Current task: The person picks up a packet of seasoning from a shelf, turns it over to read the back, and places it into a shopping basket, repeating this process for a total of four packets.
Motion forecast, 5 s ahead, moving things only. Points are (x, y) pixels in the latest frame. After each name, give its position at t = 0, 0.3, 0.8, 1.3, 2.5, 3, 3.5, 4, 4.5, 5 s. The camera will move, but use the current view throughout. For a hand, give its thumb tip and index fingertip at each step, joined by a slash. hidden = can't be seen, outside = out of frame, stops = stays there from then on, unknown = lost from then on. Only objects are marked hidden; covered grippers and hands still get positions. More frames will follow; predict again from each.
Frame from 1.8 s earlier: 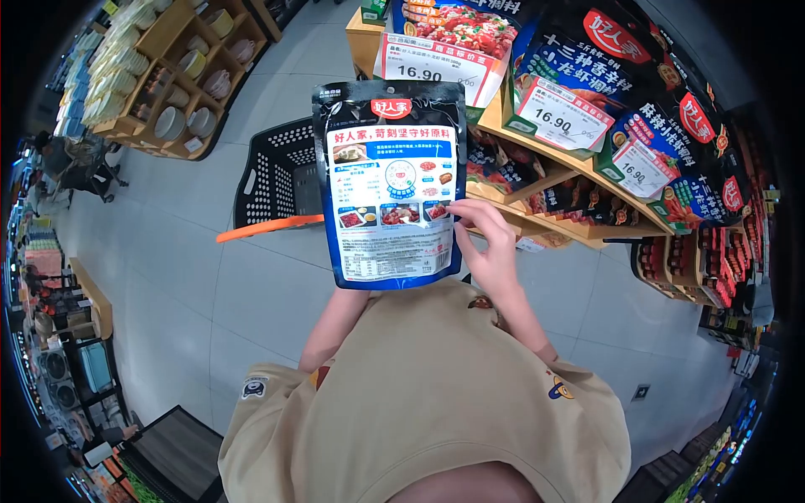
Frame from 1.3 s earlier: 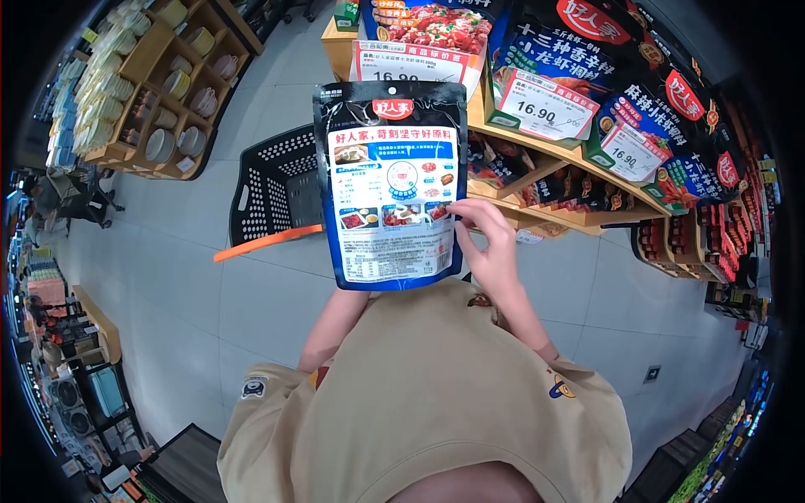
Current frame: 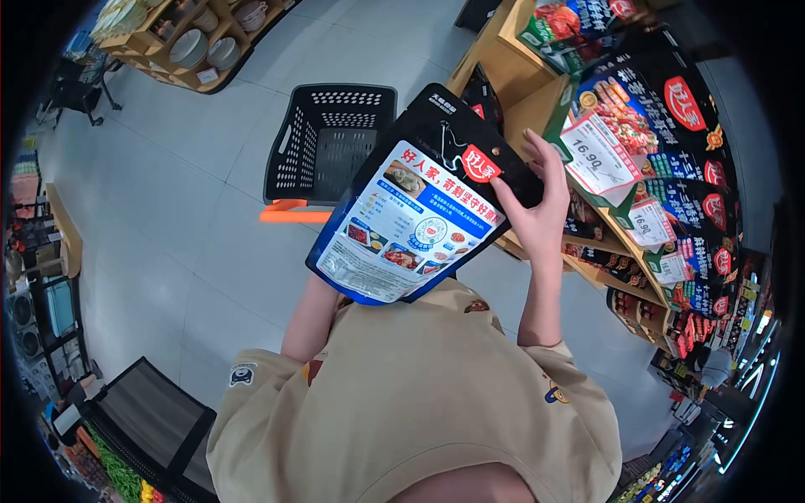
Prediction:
black and blue garlic crayfish seasoning packet: (421, 201) (377, 200) (369, 165) (344, 138) (356, 188) (356, 188) hidden hidden hidden hidden
green-bottomed thirteen-spice seasoning packet: (679, 170) (679, 170) (679, 170) (679, 170) (679, 170) (679, 170) (679, 170) (677, 199) (690, 253) (591, 273)
right hand: (497, 182)/(527, 138) (421, 143)/(423, 145) (386, 93)/(388, 92) (337, 124)/(344, 125) (359, 171)/(354, 172) (479, 237)/(474, 233) (535, 288)/(533, 283) (536, 288)/(534, 283) (578, 288)/(580, 275) (602, 326)/(602, 305)

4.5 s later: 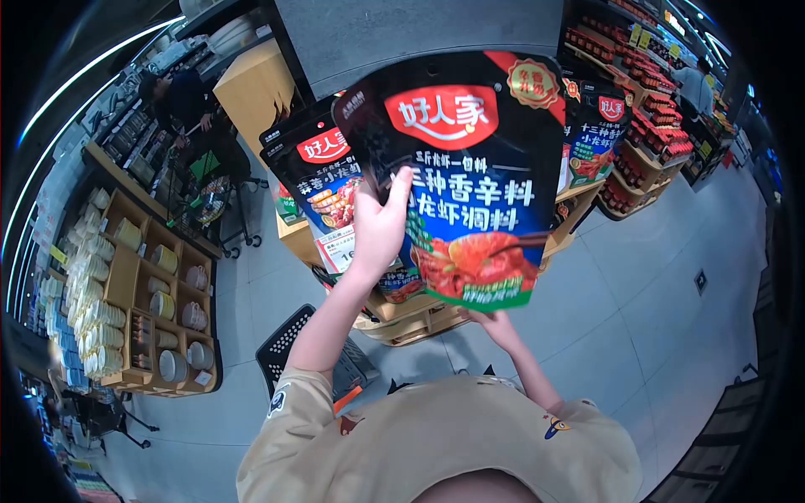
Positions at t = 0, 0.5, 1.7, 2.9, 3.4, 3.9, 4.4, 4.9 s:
green-bottomed thirteen-spice seasoning packet: (463, 189) (460, 299) (459, 283) (406, 301) (408, 296) (407, 292) (406, 296) (407, 298)
left hand: (406, 171)/(413, 179) (407, 276)/(423, 270) (393, 330)/(404, 326) (364, 355)/(402, 333) (364, 354)/(400, 334) (358, 349)/(396, 332) (354, 352)/(400, 334) (371, 356)/(399, 339)
right hand: (480, 311)/(475, 299) (510, 317)/(484, 309) (491, 310)/(452, 313) (466, 338)/(470, 307) (462, 329)/(453, 306) (459, 326)/(450, 303) (472, 317)/(453, 302) (473, 319)/(454, 304)

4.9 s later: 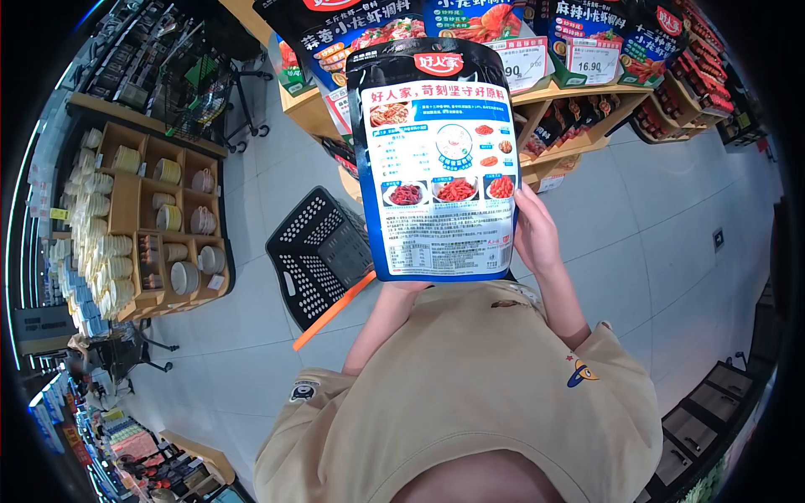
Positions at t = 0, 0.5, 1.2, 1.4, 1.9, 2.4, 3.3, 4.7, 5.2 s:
green-bottomed thirteen-spice seasoning packet: (436, 162) (436, 163) (436, 163) (456, 173) (432, 224) (388, 274) (307, 242) (360, 271) (360, 271)
left hand: (392, 231)/(427, 209) (394, 228)/(429, 209) (383, 229)/(425, 210) (378, 228)/(421, 207) (313, 236)/(379, 208) (363, 278)/(359, 284) (300, 246)/(301, 248) (326, 219)/(330, 215) (300, 54)/(278, 43)
right hand: (519, 191)/(495, 172) (519, 190)/(495, 173) (519, 191)/(495, 174) (523, 187)/(510, 161) (477, 235)/(474, 211) (424, 273)/(419, 255) (503, 318)/(505, 317) (505, 290)/(504, 290) (512, 267)/(512, 268)

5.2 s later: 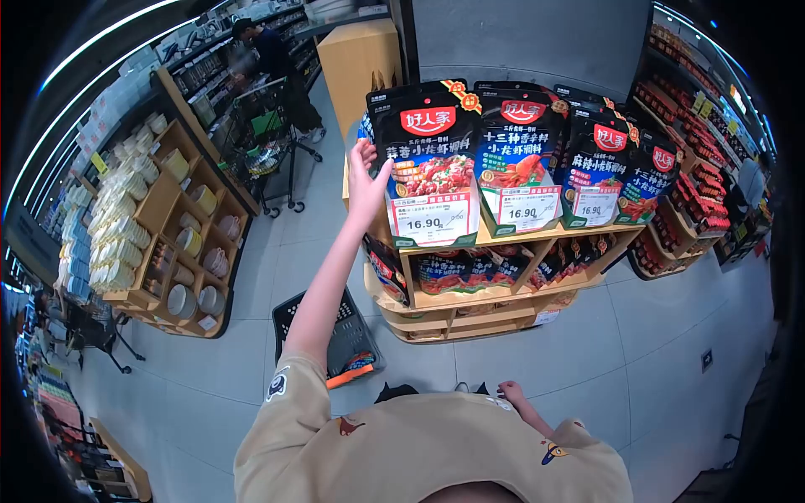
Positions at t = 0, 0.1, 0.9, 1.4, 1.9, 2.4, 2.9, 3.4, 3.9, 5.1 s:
black and blue garlic crayfish seasoning packet: (429, 161) (430, 158) (424, 118) (451, 233) (448, 246) (458, 246) (406, 237) (404, 249) (412, 252) (413, 256)
left hand: (386, 160)/(373, 145) (394, 152)/(382, 141) (360, 103)/(376, 114) (388, 201)/(415, 204) (383, 216)/(411, 215) (407, 260)/(382, 231) (395, 283)/(424, 261) unknown
right hand: (498, 384)/(498, 385) (499, 385)/(499, 387) (492, 325)/(490, 317) (493, 304)/(484, 280) (484, 318)/(477, 295) (487, 319)/(483, 296) (437, 359)/(436, 307) (461, 333)/(457, 324) (464, 316)/(470, 291) (463, 315)/(470, 290)

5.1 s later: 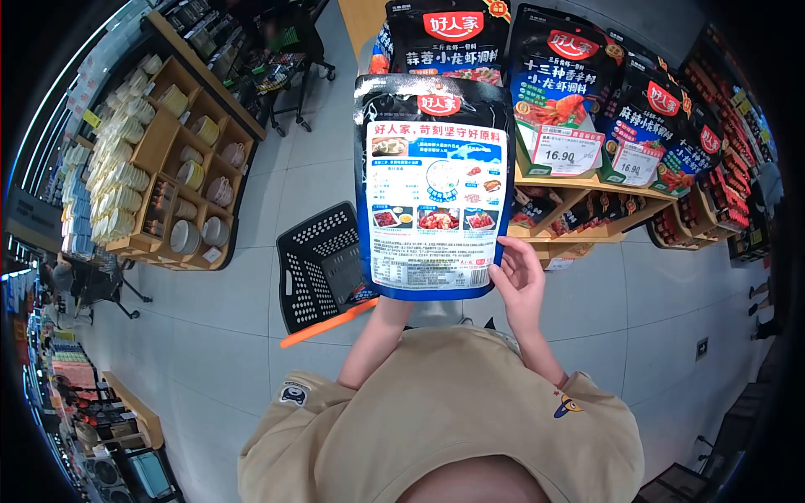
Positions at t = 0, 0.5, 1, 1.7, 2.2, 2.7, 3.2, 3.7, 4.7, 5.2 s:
black and blue garlic crayfish seasoning packet: (434, 189) (437, 191) (463, 195) (503, 201) (522, 212) (532, 211) (506, 263) (473, 302) (304, 246) (338, 258)

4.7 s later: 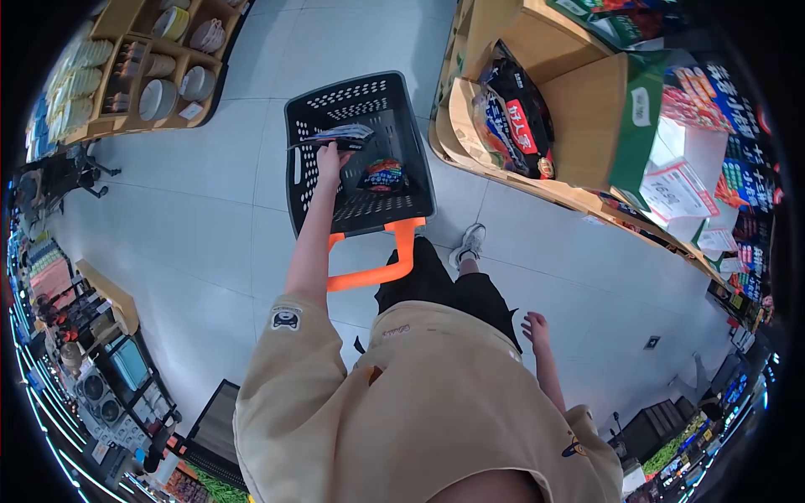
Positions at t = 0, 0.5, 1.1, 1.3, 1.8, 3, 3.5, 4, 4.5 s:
black and blue garlic crayfish seasoning packet: (340, 136) (366, 137) (384, 144) (384, 144) hidden hidden hidden hidden hidden
red-bottomed spicy crayfish seasoning packet: (753, 264) (753, 264) (753, 264) (753, 264) (753, 264) (762, 276) hidden (747, 291) (728, 234)
left hand: (334, 141)/(341, 142) (364, 142)/(370, 144) (402, 162)/(409, 168) (400, 155)/(406, 163) (426, 181)/(431, 182) (582, 282)/(578, 274) (663, 320)/(672, 300) (697, 353)/(706, 309) (691, 337)/(698, 298)
right hand: (529, 316)/(527, 313) (511, 381)/(509, 381) (518, 358)/(514, 355) (522, 343)/(519, 340) (660, 290)/(659, 283) unknown

